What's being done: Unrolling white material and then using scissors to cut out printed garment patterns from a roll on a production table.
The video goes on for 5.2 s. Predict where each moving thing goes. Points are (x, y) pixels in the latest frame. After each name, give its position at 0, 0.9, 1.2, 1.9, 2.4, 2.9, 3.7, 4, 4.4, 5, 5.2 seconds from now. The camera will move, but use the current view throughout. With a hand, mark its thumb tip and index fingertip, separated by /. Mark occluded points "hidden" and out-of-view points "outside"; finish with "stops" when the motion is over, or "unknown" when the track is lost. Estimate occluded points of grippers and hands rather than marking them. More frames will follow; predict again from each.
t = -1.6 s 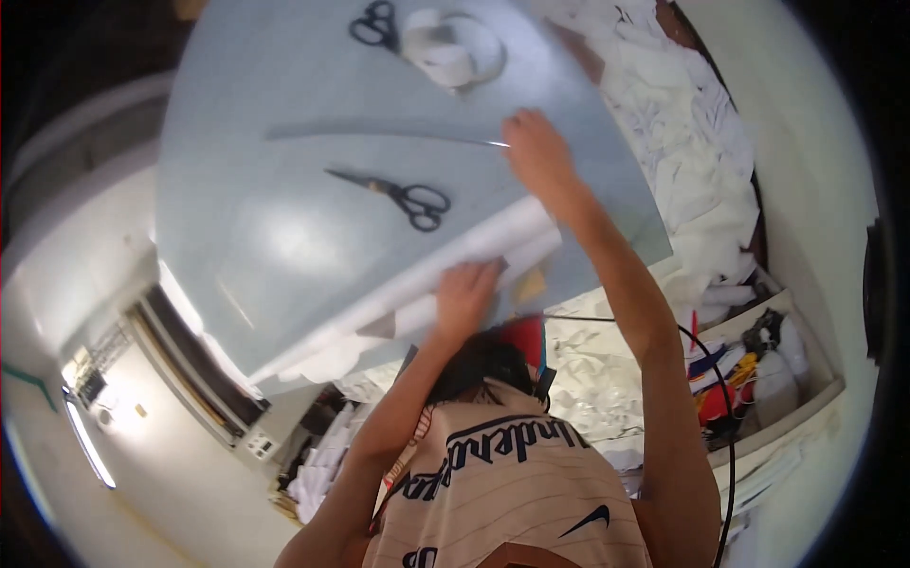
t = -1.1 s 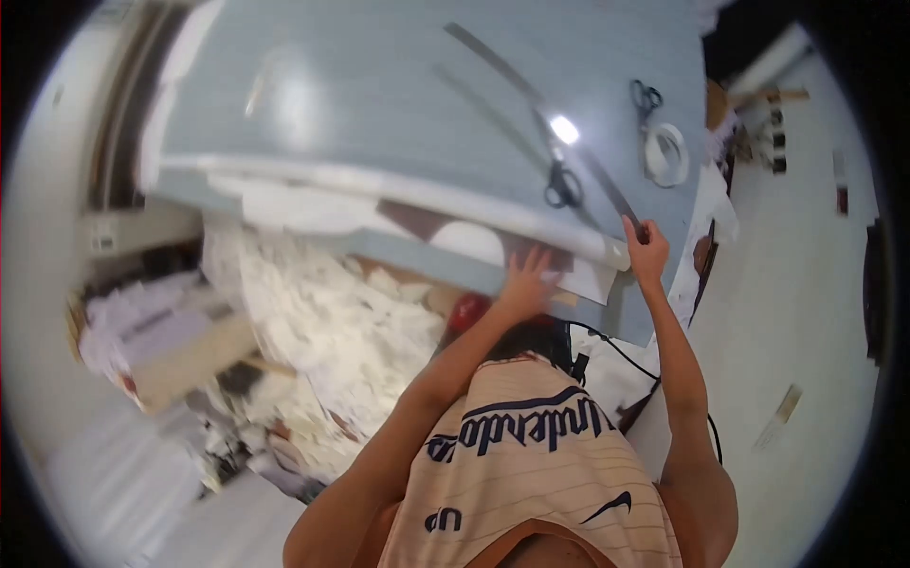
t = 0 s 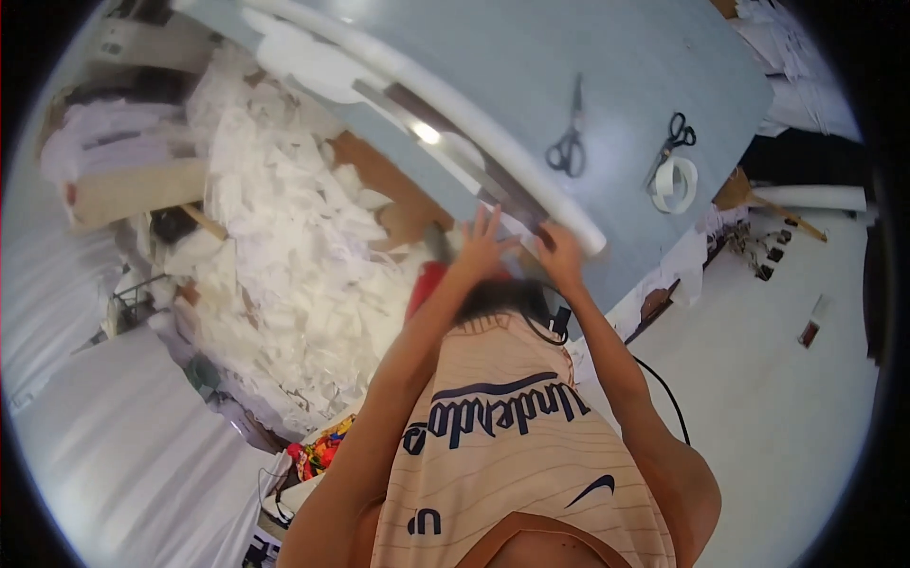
long metal ruler: (452, 156) (418, 131) stops
large black tailor's scissors: (572, 135) (583, 137) (547, 91) (333, 28) outside outside outside outside outside outside outside
roll of white paper with printed garment patterns: (434, 92) (434, 92) (434, 92) (319, 7) outside outside outside outside outside outside outside
left hand: (504, 265)/(520, 236) (456, 205)/(450, 171) (374, 138)/(357, 114) (273, 40)/(266, 26) (266, 25)/(257, 10) (249, 26)/(244, 9) outside outside outside outside outside
right hand: (541, 240)/(547, 225) (577, 164)/(590, 164) (535, 118)/(544, 121) (320, 48)/(332, 40) outside outside outside outside outside outside (205, 2)/(207, 2)

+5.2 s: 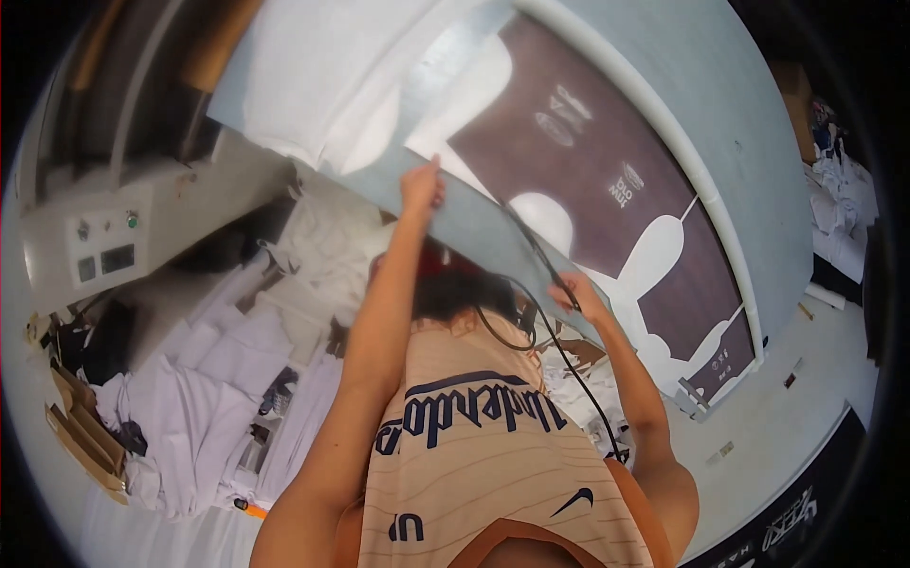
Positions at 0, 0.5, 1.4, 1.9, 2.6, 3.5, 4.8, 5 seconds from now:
large black tailor's scissors: (542, 257) (525, 246) (524, 245) (518, 237) (519, 231) (511, 219) (506, 265) (457, 245)
roll of white paper with printed garment patterns: (682, 156) (690, 163) (683, 156) (676, 149) (673, 144) (672, 142) (713, 180) (712, 181)
left hand: (440, 158)/(439, 174) (475, 185)/(474, 192) (455, 175)/(453, 181) (436, 158)/(432, 160) (433, 160)/(432, 157) (436, 159)/(426, 162) (486, 138)/(482, 124) (470, 146)/(470, 139)
right hand: (547, 291)/(563, 300) (534, 276)/(542, 285) (528, 270)/(541, 279) (521, 267)/(539, 274) (520, 257)/(540, 267) (508, 241)/(531, 250) (480, 296)/(488, 314) (432, 276)/(433, 293)

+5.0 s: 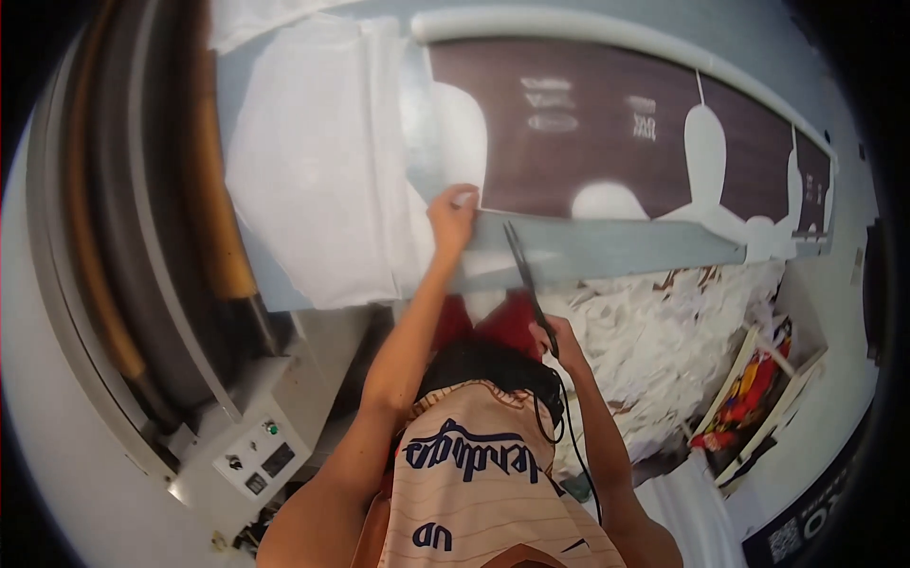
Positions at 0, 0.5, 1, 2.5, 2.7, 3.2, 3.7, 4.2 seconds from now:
large black tailor's scissors: (529, 284) (488, 277) (478, 262) (509, 134) (509, 118) (508, 131) (617, 252) (680, 321)
roll of white paper with printed garment patterns: (682, 51) (682, 61) (688, 60) (628, 31) (629, 29) (669, 39) (738, 87) (747, 108)
curved white paper offcut: hidden hidden hidden hidden hidden (438, 161) (404, 215) (410, 242)
left hand: (475, 195)/(471, 189) (467, 196)/(466, 193) (470, 201)/(467, 198) (449, 205)/(449, 203) (450, 208)/(449, 205) (450, 223)/(448, 219) (349, 235)/(349, 226) (667, 208)/(682, 172)
right hand: (527, 326)/(538, 337) (472, 310)/(478, 321) (459, 282)/(465, 294) (521, 166)/(551, 174) (526, 147)/(559, 149) (526, 165)/(542, 167) (613, 291)/(620, 301) (669, 345)/(662, 360)

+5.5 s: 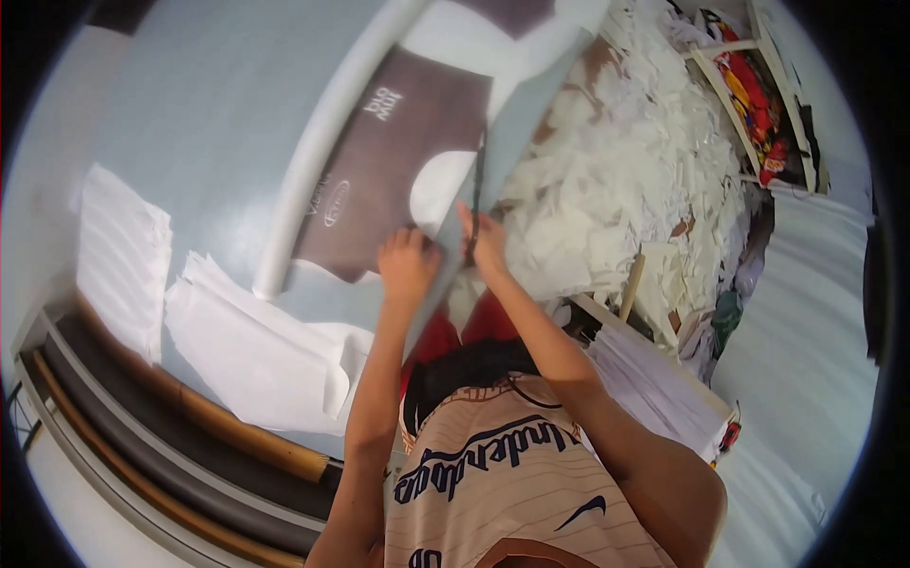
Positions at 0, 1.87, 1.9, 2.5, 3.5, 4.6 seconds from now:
large black tailor's scissors: (476, 199) (552, 103) (552, 101) (560, 88) (530, 68) (500, 61)
roll of white paper with printed garment patterns: (363, 64) (414, 5) (412, 6) outside outside outside
left hand: (433, 251)/(422, 242) (450, 85)/(439, 71) (442, 71)/(431, 54) (328, 26)/(301, 10) (495, 98)/(485, 82) (421, 55)/(405, 38)
right hand: (458, 207)/(464, 228) (568, 125)/(579, 140) (570, 123)/(581, 136) (588, 106)/(600, 113) (559, 84)/(577, 88) (519, 79)/(543, 87)

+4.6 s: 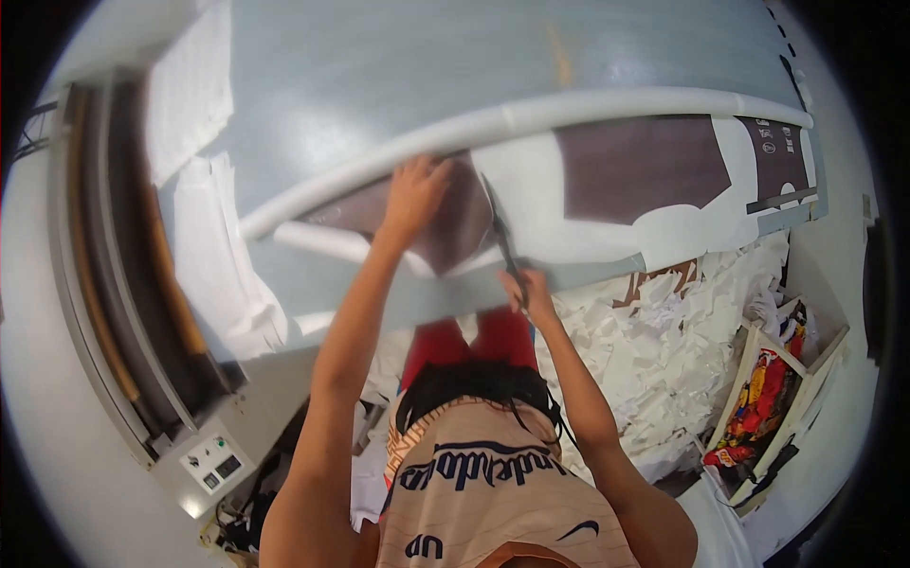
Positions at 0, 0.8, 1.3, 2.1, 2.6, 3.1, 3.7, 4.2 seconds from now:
large black tailor's scissors: (505, 244) (489, 221) (473, 200) (465, 159) (473, 149) (501, 154) (518, 141) (523, 143)
roll of white paper with printed garment patterns: (491, 125) (490, 66) (486, 61) (481, 51) (480, 48) (479, 36) (479, 32) (479, 10)
left hand: (449, 188)/(450, 164) (435, 137)/(445, 84) (433, 127)/(441, 73) (432, 94)/(432, 54) (425, 85)/(428, 46) (416, 70)/(420, 32) (415, 61)/(420, 36) (423, 38)/(415, 22)
right hand: (497, 273)/(514, 291) (482, 250)/(494, 272) (454, 217)/(450, 242) (438, 174)/(437, 200) (450, 165)/(448, 191) (488, 176)/(496, 201) (514, 162)/(526, 185) (514, 169)/(530, 190)

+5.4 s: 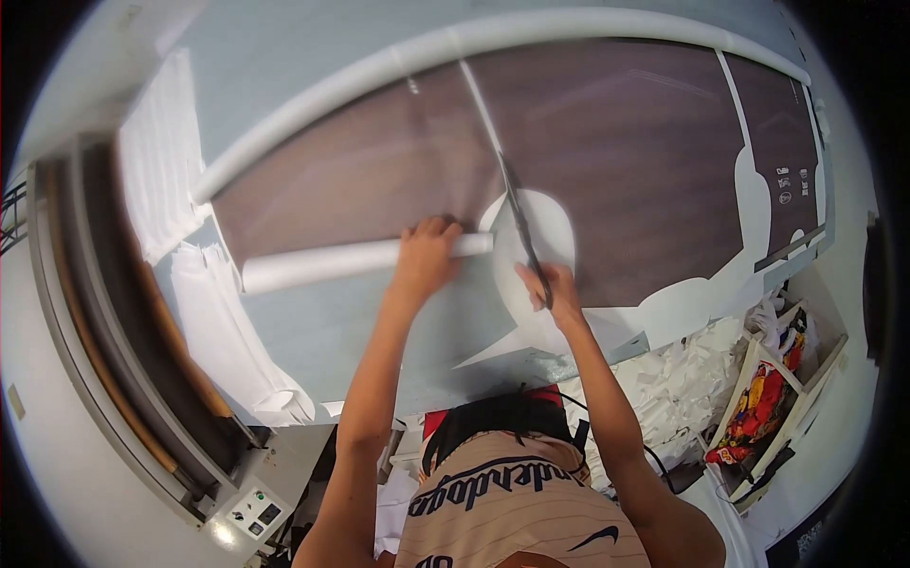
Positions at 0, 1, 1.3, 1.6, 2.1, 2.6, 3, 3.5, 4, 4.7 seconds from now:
large black tailor's scissors: (523, 230) (501, 153) (495, 135) (492, 129) (493, 111) (467, 74) (451, 37) (450, 34) (446, 13) outside
roll of white paper with printed garment patterns: (462, 40) (456, 33) (458, 29) (454, 26) outside outside outside outside outside outside
left hand: (453, 259)/(455, 235) (459, 262)/(456, 234) (454, 196)/(440, 187) (408, 57)/(394, 14) (463, 182)/(441, 159) (464, 250)/(451, 213) (465, 245)/(449, 210) (389, 3)/outside (441, 126)/(414, 114) (444, 216)/(436, 175)
right hand: (515, 267)/(531, 287) (495, 180)/(521, 202) (488, 163)/(515, 186) (489, 164)/(511, 186) (488, 144)/(512, 167) (459, 94)/(490, 116) (441, 46)/(470, 68) (442, 50)/(467, 71) (438, 32)/(469, 51) outside/(444, 17)

